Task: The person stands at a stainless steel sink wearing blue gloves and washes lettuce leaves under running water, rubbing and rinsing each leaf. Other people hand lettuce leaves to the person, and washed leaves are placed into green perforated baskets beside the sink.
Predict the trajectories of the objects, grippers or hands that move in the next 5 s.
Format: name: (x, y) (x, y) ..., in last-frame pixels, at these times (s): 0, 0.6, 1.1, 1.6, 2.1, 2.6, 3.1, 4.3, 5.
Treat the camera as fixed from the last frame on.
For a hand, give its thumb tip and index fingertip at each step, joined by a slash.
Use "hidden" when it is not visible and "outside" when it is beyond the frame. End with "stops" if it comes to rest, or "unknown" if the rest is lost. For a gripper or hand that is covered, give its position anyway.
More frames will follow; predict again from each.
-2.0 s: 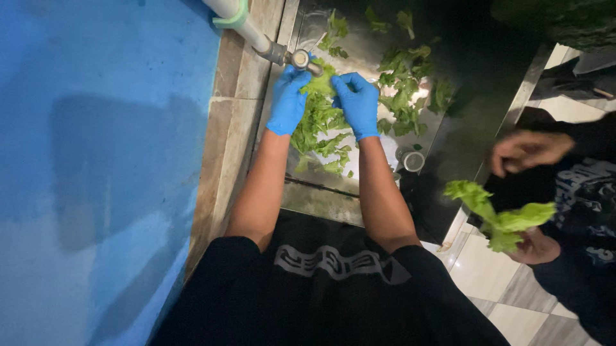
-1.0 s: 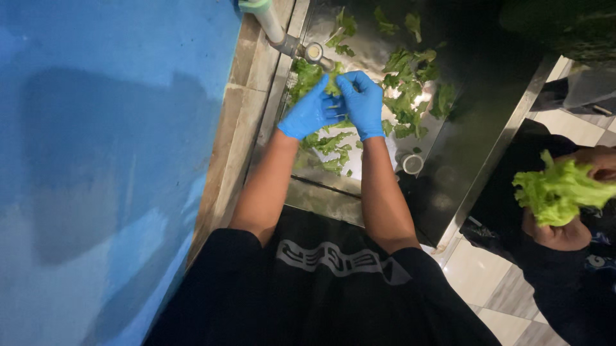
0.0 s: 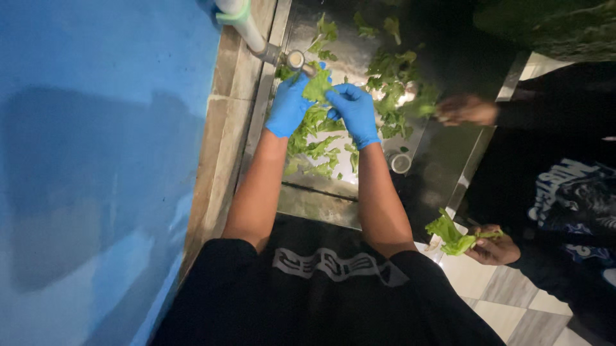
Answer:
green lettuce leaf: (317, 86) (380, 42) hidden hidden hidden hidden hidden hidden hidden
green lettuce leaf: hidden hidden hidden (333, 126) (344, 125) (308, 84) (322, 68) (317, 73) (300, 62)
left hand: (305, 71)/(317, 68) (318, 86)/(323, 83) (277, 128)/(285, 137) (277, 161)/(286, 163) (320, 99)/(332, 97) (291, 80)/(298, 77) (307, 77)/(315, 79) (308, 85)/(306, 80) (293, 80)/(290, 65)
right hand: (331, 95)/(331, 95) (412, 35)/(415, 20) (359, 92)/(358, 89) (339, 122)/(344, 123) (356, 115)/(358, 106) (326, 78)/(317, 76) (328, 82)/(330, 71) (329, 86)/(333, 64) (317, 74)/(319, 56)

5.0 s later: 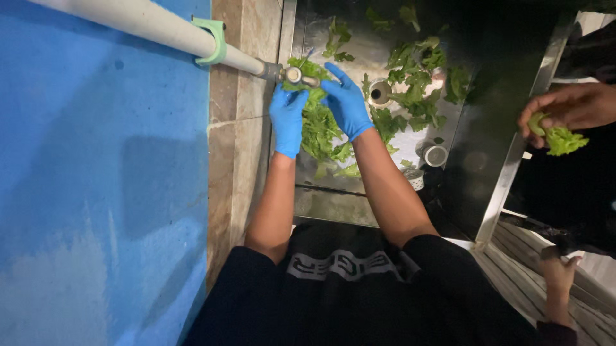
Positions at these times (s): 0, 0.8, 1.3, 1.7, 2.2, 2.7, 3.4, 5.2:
green lettuce leaf: (310, 75) (325, 83) (375, 74) hidden hidden hidden hidden hidden
small lettuce leaf: hidden hidden hidden hidden hidden (334, 119) (311, 86) hidden
left hand: (305, 93)/(300, 79) (303, 77)/(310, 85) (333, 104)/(343, 104) (298, 120)/(301, 138) (301, 151)/(312, 156) (305, 130)/(310, 128) (303, 81)/(306, 77) (317, 125)/(321, 124)
right hand: (327, 83)/(328, 65) (327, 121)/(329, 114) (406, 52)/(409, 41) unknown

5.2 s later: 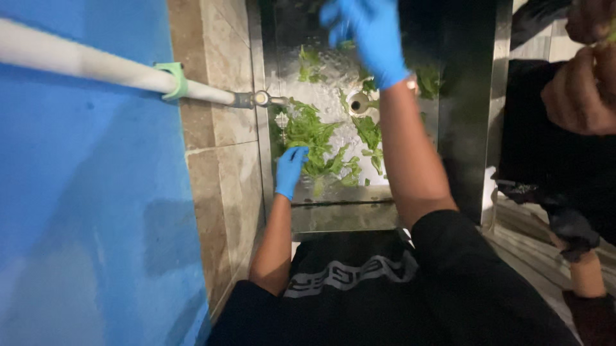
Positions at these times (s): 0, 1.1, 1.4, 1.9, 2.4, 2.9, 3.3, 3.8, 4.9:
broad green lettuce leaf: (367, 132) (373, 134) (367, 133) (324, 135) (312, 115) (297, 103) (299, 105) (291, 115) (305, 91)
left hand: (303, 145)/(307, 143) (310, 229)/(306, 237) (312, 224)/(307, 232) (320, 133)/(325, 133) (309, 125)/(310, 118) (292, 109)/(292, 92) (284, 113)/(284, 101) (279, 110)/(277, 110) (294, 132)/(295, 119)

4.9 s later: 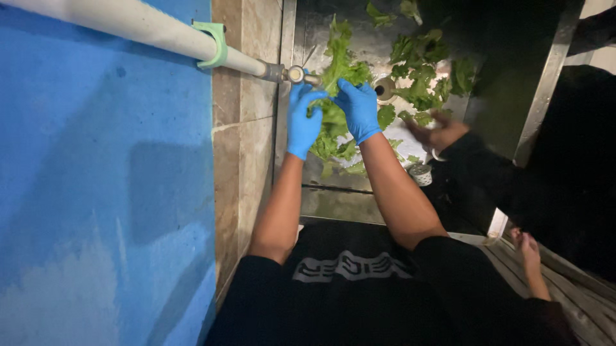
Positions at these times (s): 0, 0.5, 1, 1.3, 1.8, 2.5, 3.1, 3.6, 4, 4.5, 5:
broad green lettuce leaf: (336, 69) (347, 96) hidden hidden hidden hidden hidden hidden hidden hidden hidden
green lettuce leaf: hidden hidden hidden (334, 129) (333, 92) (323, 86) (333, 95) hidden hidden hidden hidden
green lettuce leaf: hidden hidden hidden hidden hidden hidden hidden hidden (312, 136) (330, 135) (324, 84)
left hand: (315, 111)/(319, 97) (322, 129)/(328, 123) (330, 162)/(329, 159) (326, 166)/(326, 162) (322, 84)/(319, 74) (312, 77)/(312, 65) (320, 112)/(318, 97) (329, 150)/(330, 144) (332, 177)/(333, 169) (320, 136)/(313, 128) (320, 95)/(319, 86)
right hand: (341, 81)/(342, 82) (360, 96)/(364, 86) (358, 70)/(364, 70) (332, 131)/(336, 124) (333, 122)/(333, 113) (320, 89)/(332, 83) (334, 76)/(341, 62) (346, 93)/(344, 92) (312, 129)/(315, 121) (341, 129)/(341, 130) (343, 80)/(343, 68)

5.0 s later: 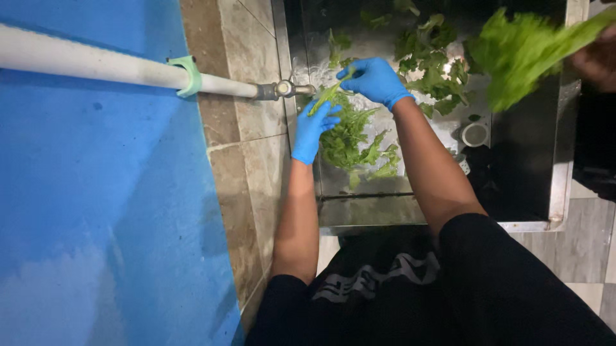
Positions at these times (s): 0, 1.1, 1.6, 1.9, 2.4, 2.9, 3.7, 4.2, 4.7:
green lettuce leaf: (328, 94) (317, 101) hidden hidden hidden hidden hidden hidden hidden
green lettuce leaf: hidden hidden hidden hidden hidden (336, 79) (319, 99) (335, 92) hidden
left hand: (327, 105)/(326, 98) (310, 115)/(310, 107) (353, 126)/(355, 122) (344, 154)/(344, 152) (334, 165)/(336, 161) (340, 101)/(333, 90) (320, 101)/(313, 96) (331, 113)/(323, 106) (358, 142)/(354, 140)
right hand: (344, 85)/(342, 74) (314, 108)/(314, 100) outside (331, 129)/(336, 129) (320, 123)/(332, 114) (345, 73)/(347, 74) (337, 97)/(334, 95) (353, 76)/(350, 66) (365, 43)/(367, 42)

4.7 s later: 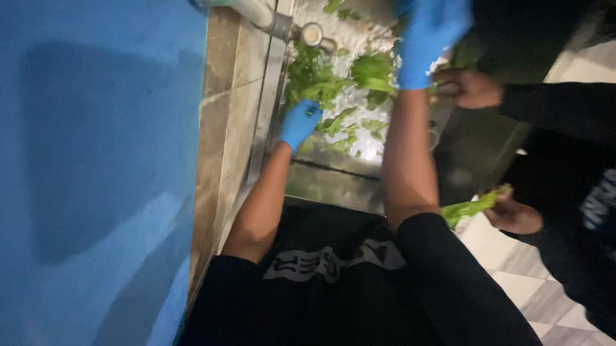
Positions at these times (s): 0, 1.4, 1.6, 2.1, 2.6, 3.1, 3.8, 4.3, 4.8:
long ragged lettuce leaf: hidden (322, 53) (321, 42) (316, 43) (321, 41) (327, 49) (327, 44) (372, 36) hidden
small lettuce piece: hidden hidden hidden hidden hidden hidden hidden (316, 100) (326, 68)
left hand: (322, 109)/(318, 105) (309, 53)/(307, 42) (305, 50)/(303, 38) (322, 37)/(321, 28) (317, 38)/(317, 28) (317, 37)/(319, 27) (314, 44)/(319, 36) (305, 81)/(318, 77) (308, 48)/(327, 34)
right hand: (387, 7)/(386, 7) (342, 68)/(352, 48) (344, 60)/(348, 38) (351, 60)/(346, 27) (353, 65)/(350, 50) (344, 66)/(347, 57) (353, 59)/(355, 46) outside (351, 68)/(354, 56)

